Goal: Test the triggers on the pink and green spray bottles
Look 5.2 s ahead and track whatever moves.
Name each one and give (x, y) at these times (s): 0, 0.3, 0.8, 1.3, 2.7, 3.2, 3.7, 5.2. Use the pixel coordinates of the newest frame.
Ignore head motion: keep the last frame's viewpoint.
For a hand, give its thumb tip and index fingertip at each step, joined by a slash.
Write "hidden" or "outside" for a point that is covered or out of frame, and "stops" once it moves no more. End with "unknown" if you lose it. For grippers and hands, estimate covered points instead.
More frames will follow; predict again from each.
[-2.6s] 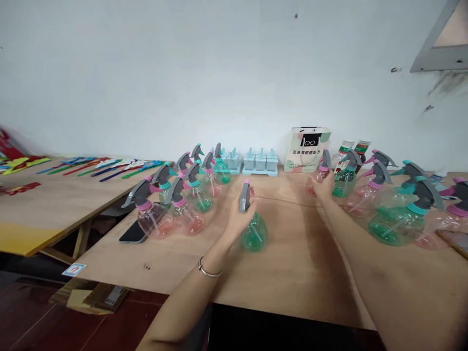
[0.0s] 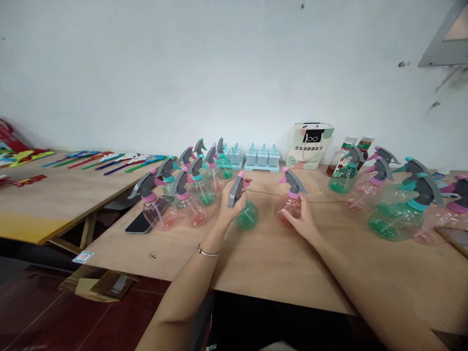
green spray bottle with pink collar: (245, 209) (247, 203) (246, 174) (243, 167) (246, 164) stops
pink spray bottle: (290, 205) (289, 205) (292, 205) (292, 206) (273, 219) (269, 218) (262, 225) (255, 211)
green spray bottle with teal collar: (400, 215) (400, 215) (400, 215) (400, 215) hidden (324, 215) (300, 213) (301, 214)
left hand: (248, 193)/(250, 183) (254, 194)/(248, 179) (253, 177)/(237, 169) (249, 179)/(236, 169) (275, 197)/(269, 184) (263, 191)/(265, 186) (256, 195)/(259, 191) (248, 189)/(253, 183)

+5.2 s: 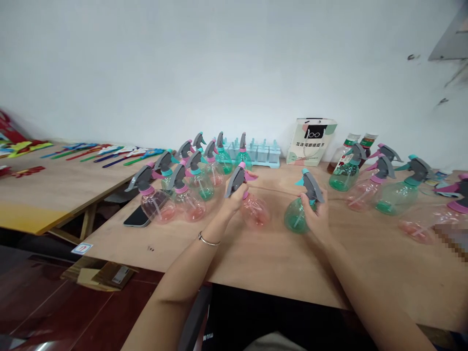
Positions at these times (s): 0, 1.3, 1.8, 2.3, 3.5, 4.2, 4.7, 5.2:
pink spray bottle: (253, 206) (237, 166) stops
green spray bottle with teal collar: (300, 211) (299, 210) (272, 209) (262, 206) (258, 214) (257, 221) (256, 217) (225, 196)
pink spray bottle: (366, 189) (366, 189) (366, 189) (368, 187) (294, 199) stops
left hand: (248, 184)/(253, 178) (245, 173)/(226, 163) (288, 199)/(276, 176) (257, 183)/(261, 176) (248, 190)/(251, 185) (257, 195)/(262, 192) (252, 189)/(254, 189) (227, 175)/(226, 167)
right hand: (302, 194)/(307, 189) (298, 198)/(297, 195) (269, 223)/(271, 196) (364, 187)/(394, 183) (285, 205)/(299, 187) stops

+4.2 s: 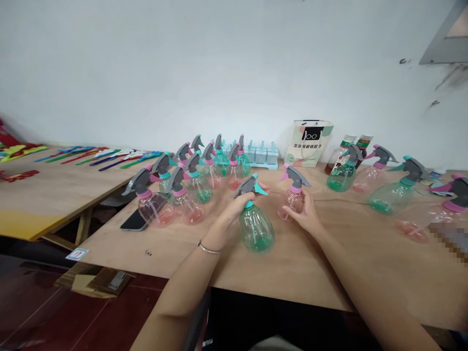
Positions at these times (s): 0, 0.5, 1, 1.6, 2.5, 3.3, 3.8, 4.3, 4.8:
green spray bottle with teal collar: (255, 223) (255, 220) (223, 199) (224, 188) stops
pink spray bottle: (292, 200) (292, 200) (292, 200) (292, 199) (270, 210) (268, 220) (268, 221) (268, 219) (272, 220)
green spray bottle with teal collar: (341, 173) (341, 173) (341, 173) (341, 173) (341, 173) (341, 173) (341, 174) (329, 197) (315, 208)
left hand: (256, 197)/(260, 194) (250, 192)/(252, 191) (225, 177)/(224, 170) (231, 180)/(209, 166) (281, 194)/(279, 178) (278, 187)/(278, 185) (278, 190)/(280, 186) (267, 185)/(271, 185) (270, 190)/(271, 188)
right hand: (284, 207)/(296, 187) (284, 207)/(296, 188) (284, 207)/(296, 188) (282, 207)/(295, 188) (412, 189)/(456, 184) (436, 196)/outside (338, 168)/(364, 162) (324, 193)/(333, 186) (309, 205)/(317, 196)

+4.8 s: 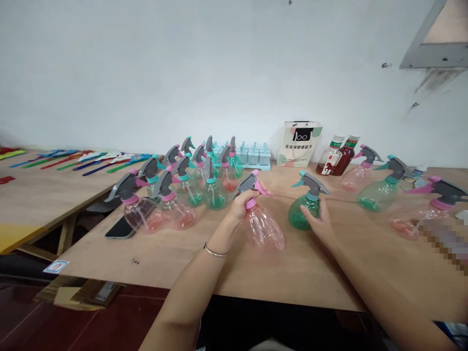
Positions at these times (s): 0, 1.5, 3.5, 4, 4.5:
pink spray bottle: (261, 222) (251, 223) (207, 212) stops
green spray bottle with teal collar: (305, 208) (301, 210) (269, 220) (270, 220) (270, 226)
pink spray bottle: (422, 214) (422, 214) hidden (346, 204) (308, 211)
left hand: (259, 192)/(261, 190) (269, 195)/(265, 198) (271, 184)/(271, 185) (270, 192)/(271, 185) (265, 198)/(267, 191)

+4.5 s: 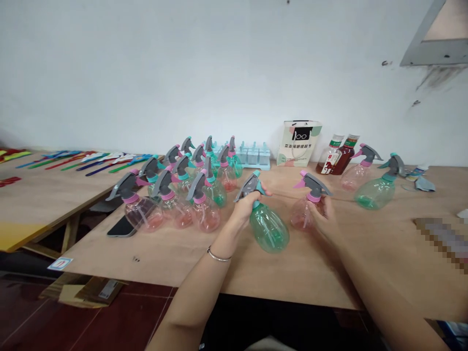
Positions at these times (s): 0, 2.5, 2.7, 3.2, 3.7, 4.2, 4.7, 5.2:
green spray bottle with teal collar: (267, 223) (255, 171) (254, 162) (263, 161) stops
pink spray bottle: (306, 209) (305, 210) (306, 211) (301, 211) (276, 223) (279, 227) (274, 238) (274, 243)
green spray bottle with teal collar: (378, 189) (378, 189) (378, 189) (378, 189) (382, 187) (365, 187) (341, 192) (313, 198)
left hand: (263, 196)/(265, 190) (262, 182)/(248, 168) (260, 171)/(247, 160) (295, 199)/(290, 177) (282, 197)/(276, 182) (271, 200)/(274, 185) (266, 204)/(266, 199) (268, 207)/(268, 203)
right hand: (307, 202)/(310, 195) (306, 204)/(308, 197) (304, 205)/(306, 198) (295, 214)/(304, 198) (359, 188)/(390, 182) (350, 191)/(376, 187) unknown

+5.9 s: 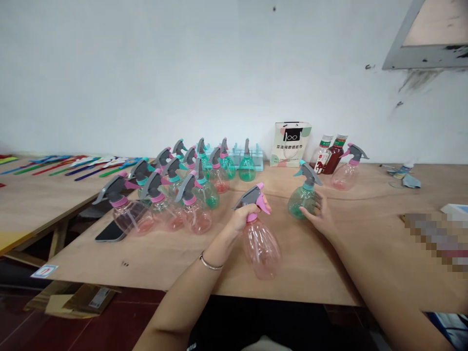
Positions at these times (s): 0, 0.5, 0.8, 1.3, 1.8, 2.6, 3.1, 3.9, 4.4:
pink spray bottle: (260, 243) (257, 235) (241, 209) (241, 180) (243, 173) stops
green spray bottle with teal collar: (303, 198) (302, 198) (302, 197) (301, 199) (297, 201) (265, 220) (256, 224) (256, 231) (264, 237)
pink spray bottle: (346, 172) (346, 172) (346, 172) (346, 172) (346, 172) (346, 172) (345, 169) (298, 206) (298, 206)
left hand: (262, 210)/(268, 206) (259, 206)/(265, 201) (246, 191)/(248, 179) (251, 176)/(243, 176) (268, 186)/(251, 169) (264, 194)/(264, 187) (259, 198)/(265, 189) (254, 199)/(258, 194) (257, 204)/(260, 200)
right hand: (299, 208)/(311, 191) (299, 208)/(310, 191) (298, 208)/(310, 190) (297, 208)/(308, 191) (292, 212)/(304, 191) (284, 223)/(288, 201) (330, 167)/(357, 165) (288, 209)/(302, 194) (287, 210)/(303, 195)

